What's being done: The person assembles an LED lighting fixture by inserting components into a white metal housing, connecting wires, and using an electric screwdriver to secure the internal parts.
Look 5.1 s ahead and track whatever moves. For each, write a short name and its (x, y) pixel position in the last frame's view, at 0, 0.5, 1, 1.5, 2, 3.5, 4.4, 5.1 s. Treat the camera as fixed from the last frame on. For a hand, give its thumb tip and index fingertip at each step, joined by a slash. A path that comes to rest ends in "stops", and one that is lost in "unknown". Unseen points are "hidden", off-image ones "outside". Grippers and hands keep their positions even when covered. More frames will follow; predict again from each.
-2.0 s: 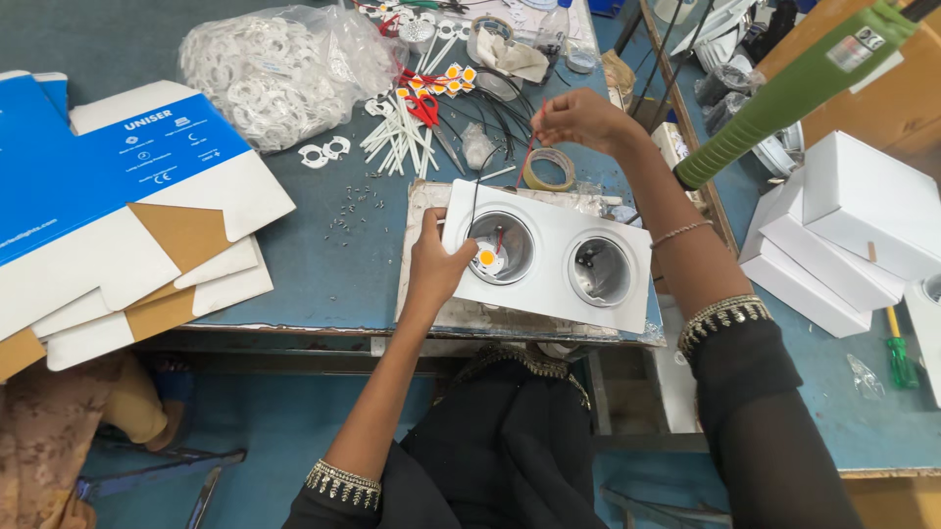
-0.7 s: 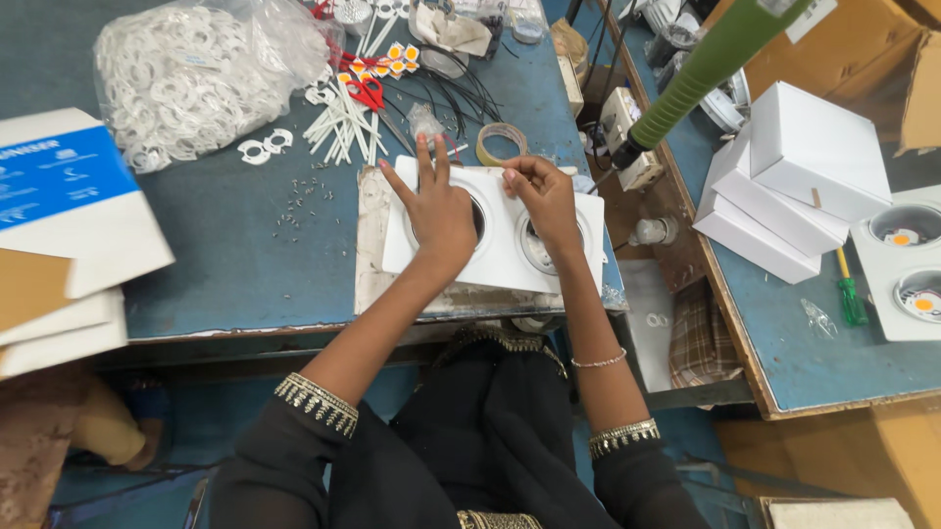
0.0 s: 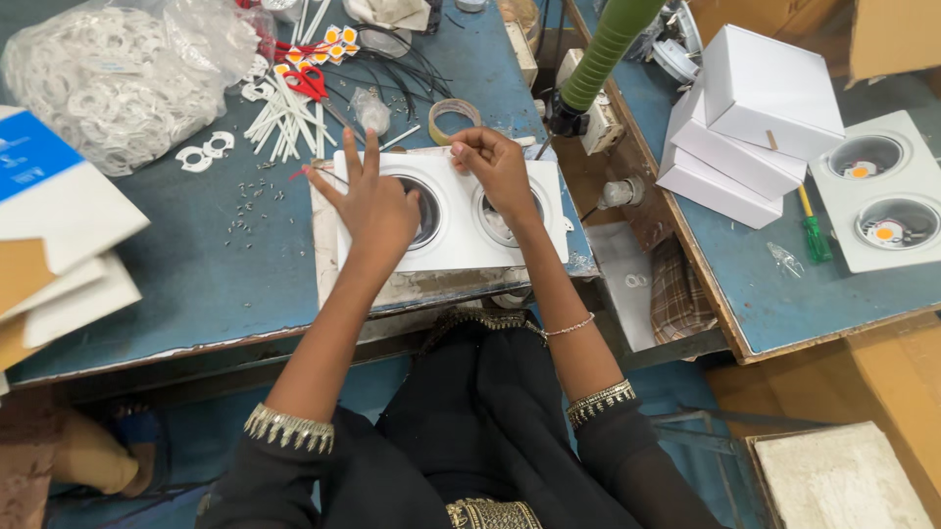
white twin-socket light housing: (456, 209) (449, 206) (456, 208) (457, 206) (454, 208) (420, 246) stops
red lead wire: (312, 170) (338, 186) (369, 205) (405, 226) (462, 231) (385, 248) stops
black lead wire: hidden hidden hidden (340, 171) (340, 171) (293, 159) (285, 144) (284, 143)
left hand: (416, 201)/(395, 206) (425, 203)/(401, 184) (419, 191)/(407, 210) (408, 231)/(409, 227) (431, 282)/(443, 279) (363, 239)/(382, 270) stops
right hand: (458, 147)/(453, 141) (459, 145)/(455, 138) (459, 145)/(455, 139) (458, 145)/(455, 139) (502, 138)/(502, 134) (412, 182)/(401, 180) (419, 193)/(409, 198) (420, 197)/(415, 195)

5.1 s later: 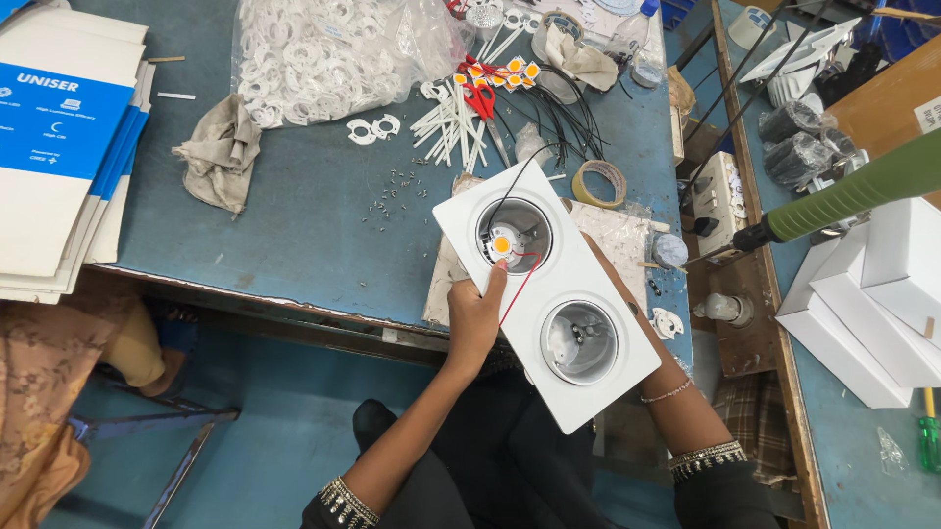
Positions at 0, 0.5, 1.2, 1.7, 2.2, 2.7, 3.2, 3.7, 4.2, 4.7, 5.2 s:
white twin-socket light housing: (547, 291) (543, 297) (484, 324) (491, 319) stops
red lead wire: (520, 287) (516, 289) (462, 316) (466, 307) (474, 307) stops
black lead wire: (518, 176) (529, 185) (492, 199) (508, 185) (522, 185) (529, 190) (524, 189) stops
left hand: (502, 267)/(505, 300) (498, 264)/(464, 268) (459, 273)/(458, 254) (464, 270)/(462, 252) (471, 270)/(476, 252) stops
right hand: (560, 246)/(551, 240) (544, 250)/(538, 244) (558, 245)/(555, 242) (532, 272)/(533, 264) (538, 268)/(540, 263) (538, 265)/(542, 260) (537, 264)/(542, 259) (534, 272)/(541, 266) (538, 268)/(540, 268) (538, 271)/(539, 269) (535, 263)/(544, 266)

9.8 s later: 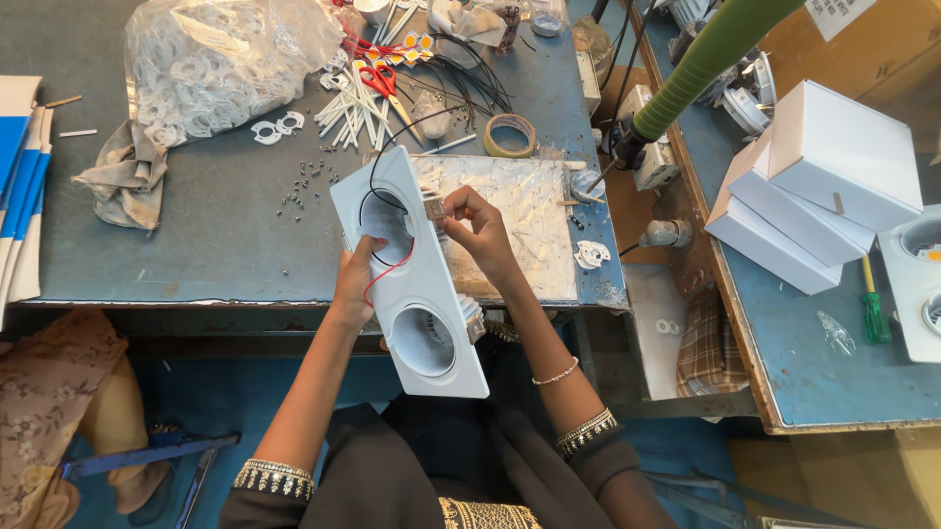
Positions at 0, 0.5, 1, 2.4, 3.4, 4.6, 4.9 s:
white twin-socket light housing: (410, 275) (422, 277) (435, 279) (489, 213) (486, 216) (499, 209) (497, 208)
red lead wire: (393, 266) (409, 276) (422, 282) (433, 233) (432, 251) hidden hidden
black lead wire: (382, 150) (408, 174) (415, 180) (395, 178) stops
left hand: (382, 240)/(388, 228) (386, 237)/(391, 236) (390, 245)/(375, 220) (442, 274)/(435, 240) (413, 168)/(401, 154) (392, 169)/(419, 170) (367, 168)/(408, 170)
right hand: (439, 223)/(445, 217) (459, 225)/(458, 220) (476, 224)/(467, 225) (455, 153)/(482, 177) (457, 243)/(441, 234) (456, 215)/(457, 213) (452, 216)/(458, 213)

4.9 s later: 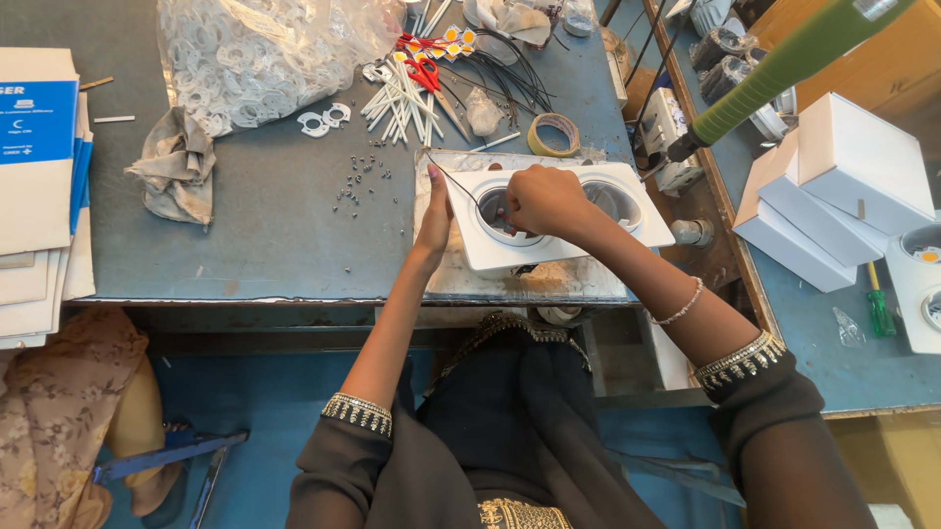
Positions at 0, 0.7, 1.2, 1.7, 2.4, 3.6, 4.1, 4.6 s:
red lead wire: hidden hidden (513, 204) (468, 136) (497, 215) stops
black lead wire: (459, 187) (467, 184) (466, 183) (478, 196) (440, 188) stops
left hand: (433, 171)/(463, 173) (480, 187)/(492, 183) (462, 158)/(472, 160) (447, 79)/(447, 83) (468, 183)/(483, 196) (462, 183)/(477, 187) (459, 175)/(475, 180) (453, 174)/(470, 189)
right hand: (519, 222)/(525, 220) (508, 219)/(518, 215) (540, 288)/(534, 244) (540, 297)/(529, 266) (517, 204)/(521, 194) (531, 207)/(530, 197) (535, 207)/(533, 197) (538, 203)/(532, 197)

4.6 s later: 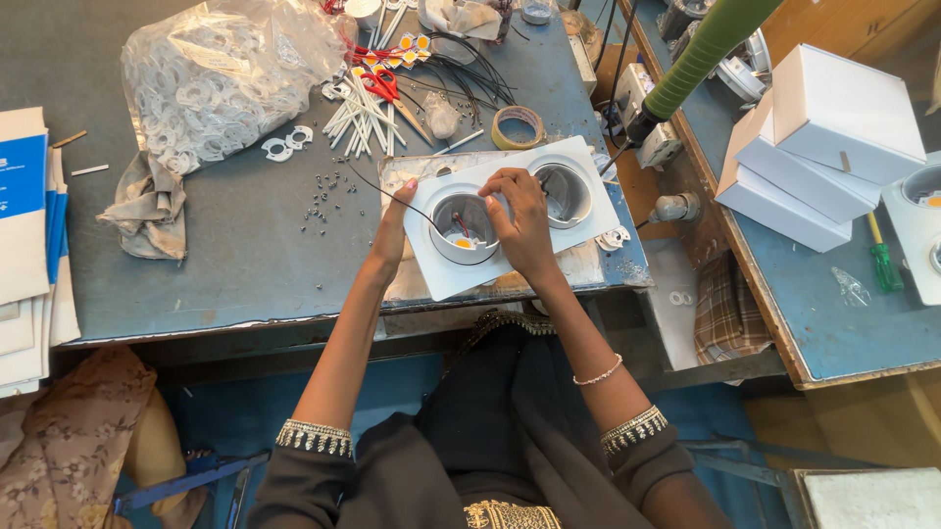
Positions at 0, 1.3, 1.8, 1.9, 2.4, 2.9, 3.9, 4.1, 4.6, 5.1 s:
black lead wire: (394, 198) (393, 200) (391, 201) (392, 200) (392, 202) (390, 202) (500, 175) (513, 246) (504, 243) (504, 241)
left hand: (408, 185)/(434, 196) (405, 179)/(444, 185) (399, 183)/(434, 201) (398, 184)/(431, 196) (399, 180)/(437, 189) (399, 178)/(446, 190) (374, 195)/(421, 184) (399, 198)/(425, 192) (407, 201)/(432, 209) (407, 199)/(433, 213)
right hand: (490, 203)/(485, 198) (493, 199)/(488, 197) (492, 200)/(489, 197) (492, 200)/(489, 197) (494, 200)/(490, 199) (495, 200)/(491, 199) (516, 107)/(493, 127) (485, 202)/(491, 226) (473, 222)/(489, 240) (476, 221)/(487, 239)

